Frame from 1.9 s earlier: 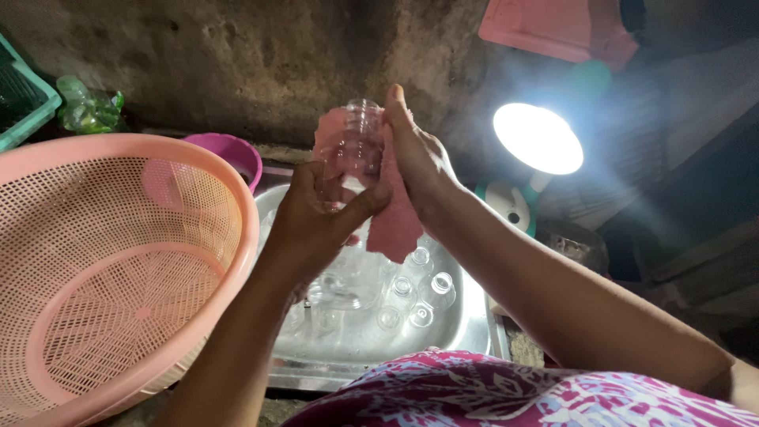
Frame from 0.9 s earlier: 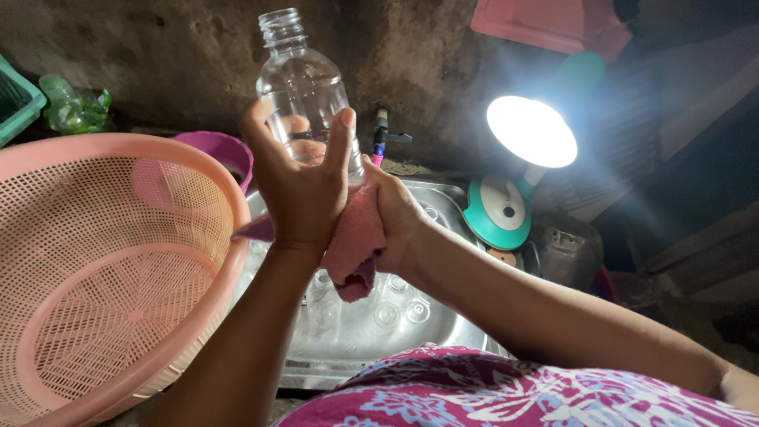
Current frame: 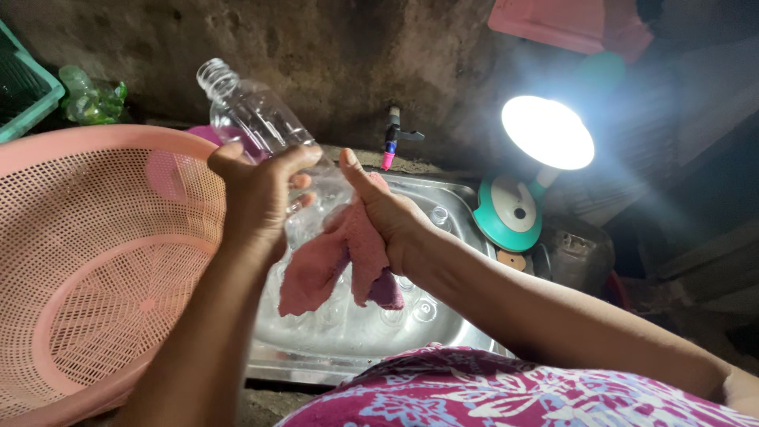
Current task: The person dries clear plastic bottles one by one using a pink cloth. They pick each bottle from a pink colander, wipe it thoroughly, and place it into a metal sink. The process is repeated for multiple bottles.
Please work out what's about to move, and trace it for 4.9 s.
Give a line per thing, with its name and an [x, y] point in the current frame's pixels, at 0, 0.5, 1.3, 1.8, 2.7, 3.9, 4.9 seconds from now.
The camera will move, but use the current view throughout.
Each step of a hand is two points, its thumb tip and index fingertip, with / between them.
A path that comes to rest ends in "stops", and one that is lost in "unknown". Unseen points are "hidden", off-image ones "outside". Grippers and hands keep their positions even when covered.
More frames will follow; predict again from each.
pink cloth: [347, 249] [340, 211] [229, 191] [190, 228] [186, 235] [181, 207] [191, 181]
clear plastic bottle: [270, 142] [204, 165] [124, 216] [117, 238] [132, 227] [134, 207] [136, 210]
left hand: [315, 147]/[264, 141] [171, 122]/[193, 144] [92, 222]/[123, 196] [89, 241]/[118, 223] [94, 233]/[126, 208] [91, 211]/[131, 213] [87, 206]/[111, 219]
right hand: [347, 152]/[341, 197] [328, 151]/[326, 163] [197, 166]/[188, 172] [142, 207]/[137, 210] [143, 213]/[149, 204] [151, 175]/[159, 172] [165, 147]/[167, 147]

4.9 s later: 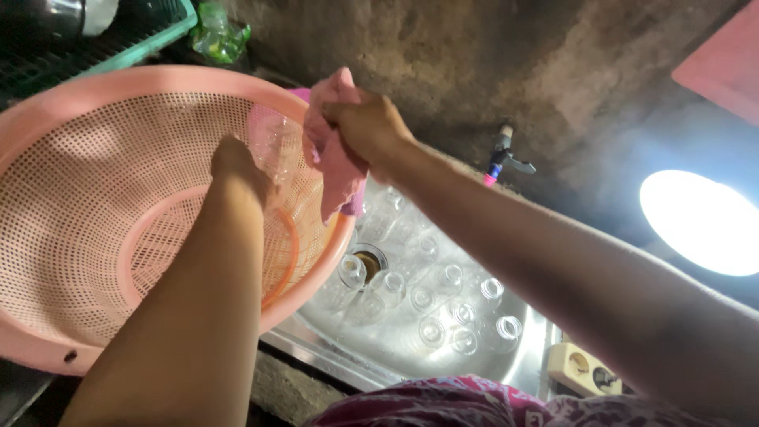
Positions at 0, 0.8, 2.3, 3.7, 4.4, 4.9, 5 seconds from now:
pink cloth: [336, 145] [487, 205] [551, 206] [584, 175] [531, 172] [498, 180] [479, 184]
clear plastic bottle: [267, 152] [372, 180] stops
clear plastic bottle with small label: [382, 294] [382, 294] [486, 224] [519, 224] [545, 240] [480, 251] [478, 259]
left hand: [231, 134]/[240, 152] [425, 183]/[422, 170] [501, 162]/[512, 149] [553, 165]/[519, 168] [538, 208]/[553, 222] [561, 269]/[501, 197] [528, 255]/[499, 218]
right hand: [329, 107]/[326, 106] [492, 168]/[483, 168] [564, 196]/[537, 177] [572, 186]/[576, 130] [589, 146]/[562, 157] [527, 137]/[500, 153] [517, 140]/[492, 158]

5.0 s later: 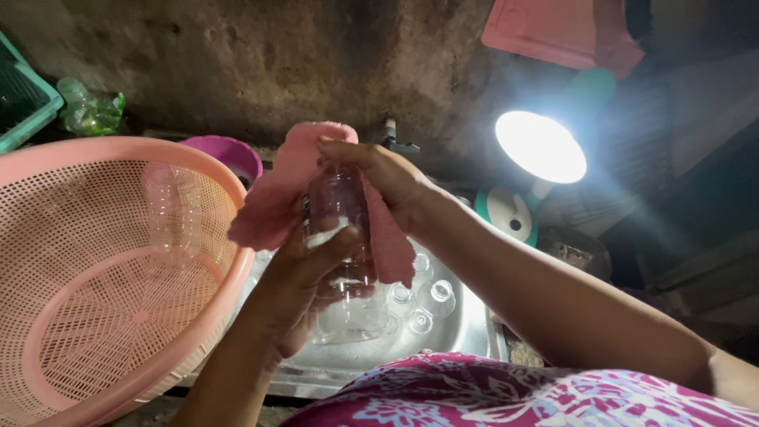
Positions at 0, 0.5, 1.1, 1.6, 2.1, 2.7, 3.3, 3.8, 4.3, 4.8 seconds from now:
pink cloth: [314, 187] [327, 208] [297, 199] [374, 201] [316, 227] [369, 238] [391, 240] [333, 236] [324, 236] [333, 246]
clear plastic bottle with small label: [344, 251] [319, 254] [334, 245] [293, 233] [310, 221] [326, 231] [346, 224] [300, 217] [303, 246] [301, 249]
left hand: [350, 235]/[345, 210] [347, 234]/[326, 212] [308, 216]/[350, 221] [270, 211]/[291, 210] [305, 214]/[315, 191] [319, 211]/[306, 212] [314, 197]/[335, 195] [277, 178]/[319, 201] [298, 175]/[339, 181] [295, 183]/[318, 187]
right hand: [326, 142]/[320, 162] [321, 166]/[316, 172] [341, 143]/[321, 171] [382, 144]/[365, 151] [315, 254]/[294, 207] [357, 187]/[330, 198] [378, 181]/[352, 201] [346, 201]/[346, 166] [334, 268]/[307, 209] [335, 265]/[316, 212]

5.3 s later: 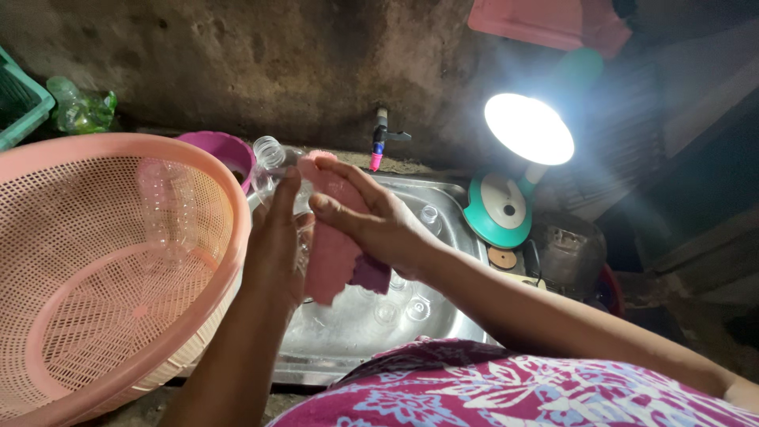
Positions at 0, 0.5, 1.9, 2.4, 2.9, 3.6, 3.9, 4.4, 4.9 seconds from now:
pink cloth: [338, 235] [351, 208] [337, 208] [316, 218] [306, 214] [339, 195] [293, 183] [210, 203] [213, 238]
clear plastic bottle with small label: [288, 202] [322, 211] [305, 196] [290, 182] [276, 194] [259, 167] [176, 180] [110, 215] [122, 236]
left hand: [290, 174]/[296, 181] [294, 183]/[314, 188] [298, 153]/[320, 165] [283, 142]/[298, 157] [265, 143]/[312, 160] [232, 132]/[242, 144] [119, 125]/[169, 133] [131, 204]/[142, 183] [168, 252]/[109, 215]
right hand: [319, 200]/[317, 161] [349, 153]/[314, 177] [337, 158]/[328, 162] [288, 214]/[312, 150] [295, 249]/[291, 192] [315, 172]/[327, 149] [289, 155]/[282, 125] [183, 179]/[177, 163] [193, 210]/[192, 211]

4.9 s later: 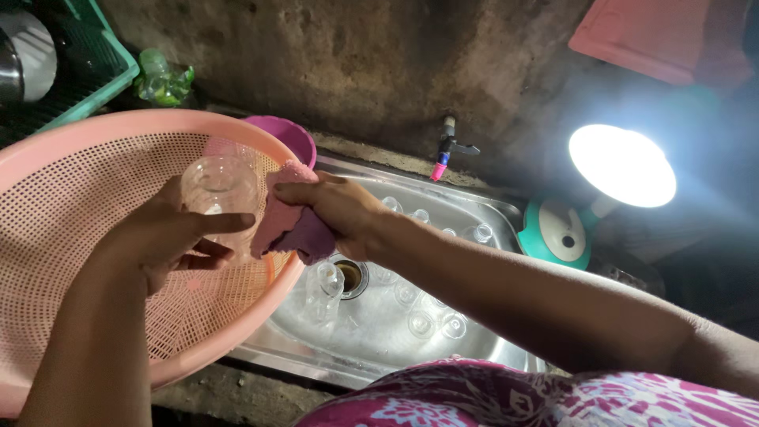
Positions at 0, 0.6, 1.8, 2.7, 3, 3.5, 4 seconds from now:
pink cloth: [292, 216] [301, 224] [308, 227] [393, 155] [437, 179] [422, 245] [416, 255]
clear plastic bottle with small label: [222, 202] [251, 197] [261, 214] [291, 222] stops
clear plastic bottle: [324, 293] [324, 293] [324, 293] [324, 293] [324, 293] [342, 313] [341, 311]
left hand: [252, 222]/[203, 179] [286, 221]/[243, 187] [287, 235]/[231, 191] [320, 137]/[288, 113] [393, 187]/[377, 167] [361, 290]/[351, 270] [345, 294]/[340, 286]
right hand: [281, 188]/[276, 188] [291, 199]/[292, 188] [297, 204]/[300, 195] [403, 127]/[381, 126] [447, 152]/[431, 153] [422, 222]/[415, 228] [414, 233]/[408, 237]

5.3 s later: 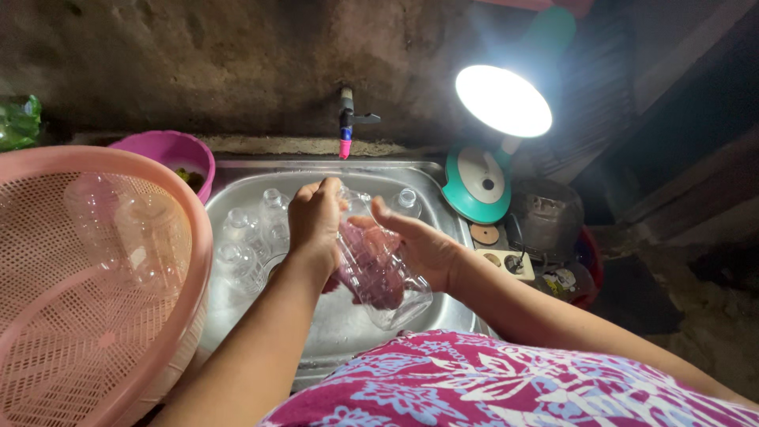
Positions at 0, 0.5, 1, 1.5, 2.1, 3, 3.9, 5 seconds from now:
pink cloth: [365, 259] [359, 246] [313, 219] [321, 229] [327, 235] [319, 222] [293, 183] [331, 246]
clear plastic bottle: [377, 261] [375, 237] [395, 230] [361, 222] [354, 253] [359, 249] [322, 217] [330, 171]
left hand: [334, 179]/[339, 187] [330, 212]/[341, 210] [268, 183]/[279, 179] [300, 203]/[317, 201] [316, 190]/[324, 191] [305, 170]/[319, 172] [269, 145]/[288, 149] [331, 210]/[348, 205]
right hand: [381, 202]/[343, 228] [386, 193]/[350, 202] [402, 181]/[373, 196] [359, 188]/[365, 189] [346, 287]/[355, 191] [344, 254]/[347, 196] [330, 207]/[328, 192] [342, 140]/[311, 161]

